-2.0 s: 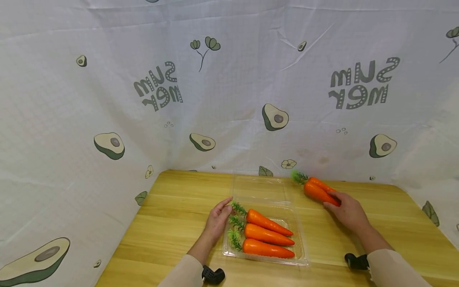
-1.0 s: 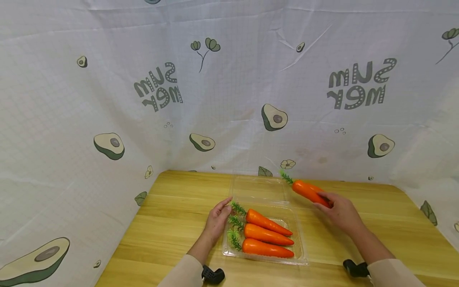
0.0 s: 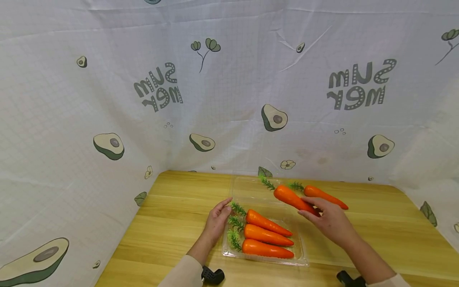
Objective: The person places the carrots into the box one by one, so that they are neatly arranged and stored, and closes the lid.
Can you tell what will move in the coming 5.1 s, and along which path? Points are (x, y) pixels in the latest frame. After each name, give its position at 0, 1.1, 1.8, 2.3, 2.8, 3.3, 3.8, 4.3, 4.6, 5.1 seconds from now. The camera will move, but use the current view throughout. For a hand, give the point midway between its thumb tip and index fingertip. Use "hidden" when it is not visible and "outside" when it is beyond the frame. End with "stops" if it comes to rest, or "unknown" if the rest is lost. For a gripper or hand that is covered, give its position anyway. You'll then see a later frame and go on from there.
orange carrot with green top: (293, 199) (269, 225) (264, 236) stops
right hand: (310, 208) (286, 234) (278, 243) (280, 243) (284, 238) (304, 218) (319, 208) (330, 201) (335, 200) (342, 203)

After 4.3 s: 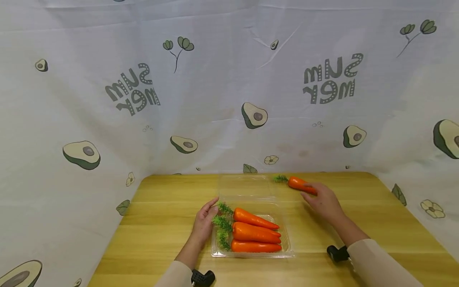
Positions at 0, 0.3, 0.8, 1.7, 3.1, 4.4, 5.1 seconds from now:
orange carrot with green top: (303, 186) (304, 185) (305, 185) (306, 185) (278, 192) (255, 219) (254, 220)
right hand: (312, 191) (317, 190) (323, 192) (322, 192) (296, 200) (268, 225) (289, 200)

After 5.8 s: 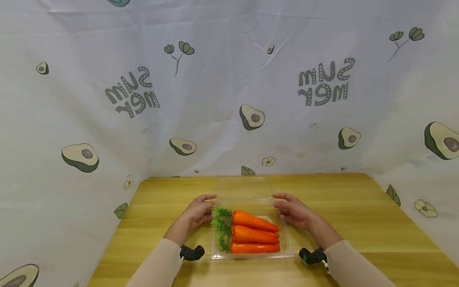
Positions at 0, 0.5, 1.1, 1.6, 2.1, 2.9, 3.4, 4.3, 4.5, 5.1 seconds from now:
left hand: (225, 201) (223, 200) (223, 200) (225, 200) (224, 201) (223, 202) (223, 200) (218, 201) (219, 200) (216, 223)
right hand: (282, 201) (282, 200) (283, 199) (284, 199) (283, 200) (284, 202) (286, 203) (288, 203) (291, 209) (293, 221)

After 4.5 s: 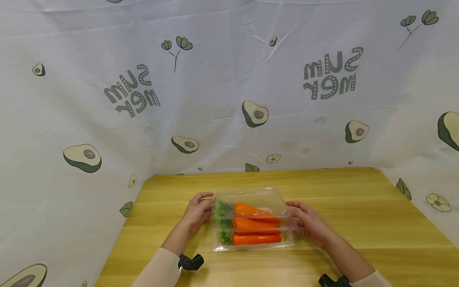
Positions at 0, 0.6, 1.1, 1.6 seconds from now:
orange carrot with green top: (255, 226) (255, 226) (256, 218) (254, 212)
orange carrot with green top: (255, 213) (255, 213) (255, 206) (253, 201)
clear plastic box with hinged lid: (253, 219) (252, 220) (252, 211) (251, 207)
left hand: (223, 198) (220, 222) (224, 221) (225, 222)
right hand: (297, 206) (299, 219) (298, 219) (293, 219)

